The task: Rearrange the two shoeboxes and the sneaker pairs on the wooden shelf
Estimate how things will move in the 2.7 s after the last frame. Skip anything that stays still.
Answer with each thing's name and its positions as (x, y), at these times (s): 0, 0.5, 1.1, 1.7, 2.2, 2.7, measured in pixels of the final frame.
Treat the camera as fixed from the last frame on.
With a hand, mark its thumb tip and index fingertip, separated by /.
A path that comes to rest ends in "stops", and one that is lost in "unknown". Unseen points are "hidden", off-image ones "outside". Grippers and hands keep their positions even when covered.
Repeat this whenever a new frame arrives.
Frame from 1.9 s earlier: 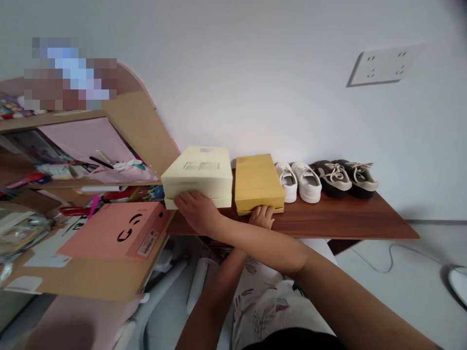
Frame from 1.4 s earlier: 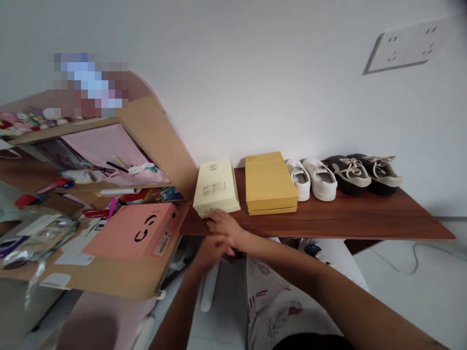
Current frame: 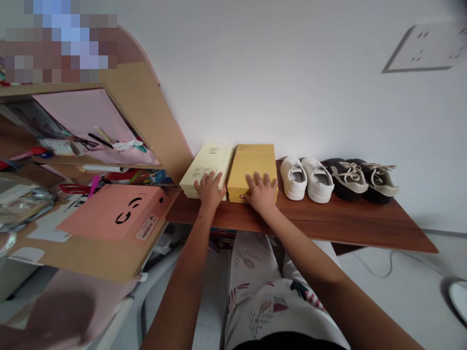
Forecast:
black and beige sneaker: (345, 179) (345, 179) (345, 179) (345, 179) (349, 172) (355, 170)
black and beige sneaker: (375, 181) (375, 181) (375, 181) (375, 181) (381, 173) (378, 174)
left hand: (223, 187)/(221, 175) (224, 185)/(220, 175) (307, 185)/(304, 181) (304, 197)/(290, 187) (368, 182)/(365, 180) (367, 191)/(348, 177)
right hand: (244, 196)/(248, 177) (247, 195)/(251, 176) (315, 188)/(333, 182) (379, 209)/(387, 206) (409, 188)/(408, 188) (401, 194)/(411, 194)

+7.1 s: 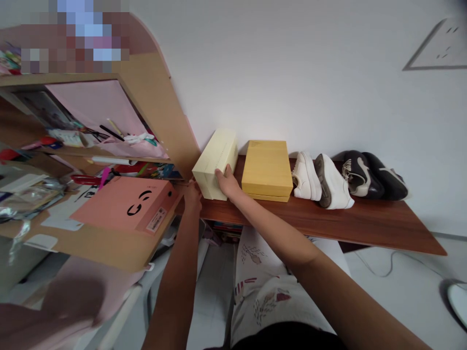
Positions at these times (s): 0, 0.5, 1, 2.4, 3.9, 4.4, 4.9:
right hand: (215, 168)/(227, 164) (224, 173)/(227, 165) (217, 180)/(222, 188) (239, 189)/(239, 181) unknown

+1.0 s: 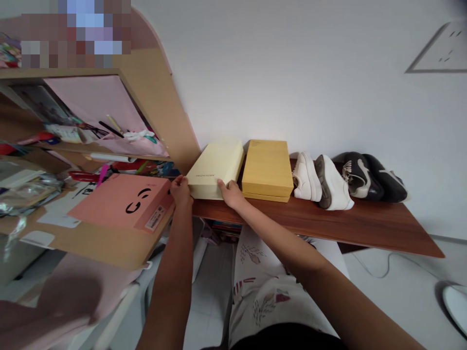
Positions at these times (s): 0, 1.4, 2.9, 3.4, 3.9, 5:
right hand: (217, 179)/(222, 187) (239, 189)/(240, 180) unknown

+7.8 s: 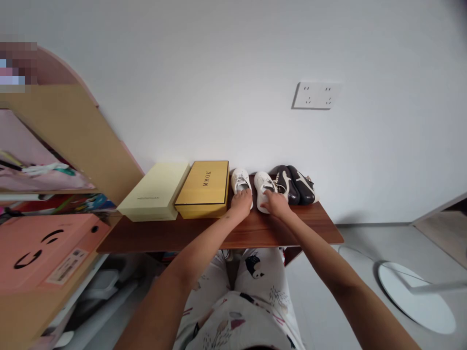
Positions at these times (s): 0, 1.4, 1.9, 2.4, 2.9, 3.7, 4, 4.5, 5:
yellow shoebox: (204, 188) (204, 188) (204, 188) (204, 188) (204, 188) (204, 188) (206, 189) (211, 175) (215, 193)
left hand: (248, 208)/(251, 197) (293, 205)/(283, 192) (295, 203)/(291, 193) (290, 199)/(291, 192) (293, 196)/(294, 193) (246, 230)/(244, 234) (140, 214)/(141, 221) (147, 203)/(131, 205) (161, 230)/(164, 223)
right hand: (262, 206)/(264, 196) (307, 198)/(312, 195) (307, 202)/(309, 192) (303, 201)/(303, 193) (303, 202)/(303, 193) (247, 223)/(249, 221) (206, 208)/(206, 216) (190, 203)/(190, 194) (203, 227)/(199, 225)

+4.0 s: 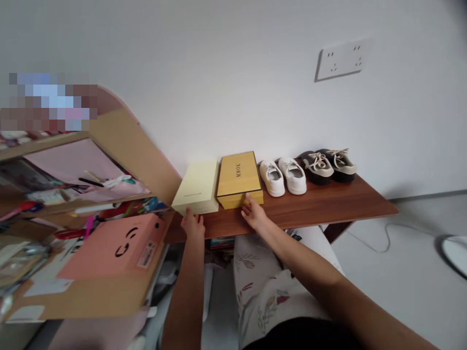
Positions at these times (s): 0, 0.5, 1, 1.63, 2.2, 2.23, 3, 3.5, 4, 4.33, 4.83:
yellow shoebox: (239, 179) (243, 164) (249, 181) (248, 179) stops
white sneaker: (271, 177) (271, 177) (271, 177) (271, 177) (271, 177) (271, 177) (271, 177) (273, 170) (280, 170) stops
white sneaker: (293, 175) (293, 175) (293, 175) (293, 175) (293, 175) (293, 175) (292, 173) (294, 168) (302, 171) stops
left hand: (190, 207)/(192, 212) (194, 196)/(182, 200) (209, 219)/(210, 213) (208, 213)/(213, 210) (215, 212)/(215, 213) (214, 212)/(215, 212) (269, 206)/(268, 194) (285, 181)/(281, 177) (286, 192)/(277, 182) (336, 179)/(334, 167) (325, 162)/(316, 159)
right hand: (245, 195)/(245, 202) (231, 191)/(230, 184) (244, 213)/(240, 212) (242, 210)/(239, 209) (241, 210)/(239, 209) (241, 210)/(239, 209) (285, 192)/(290, 181) (296, 182)/(304, 175) (315, 187)/(313, 188) (340, 171)/(350, 164) (357, 165)/(361, 166)

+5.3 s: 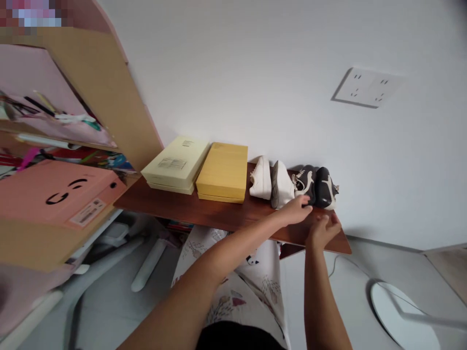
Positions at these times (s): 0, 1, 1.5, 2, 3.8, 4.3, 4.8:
cream shoebox: (177, 164) (177, 164) (177, 164) (174, 164) (164, 162) (169, 161) (173, 160)
left hand: (311, 210)/(309, 200) (160, 206)/(167, 202) (134, 174)/(135, 176) (136, 162)/(151, 169) (146, 158)/(141, 151) unknown

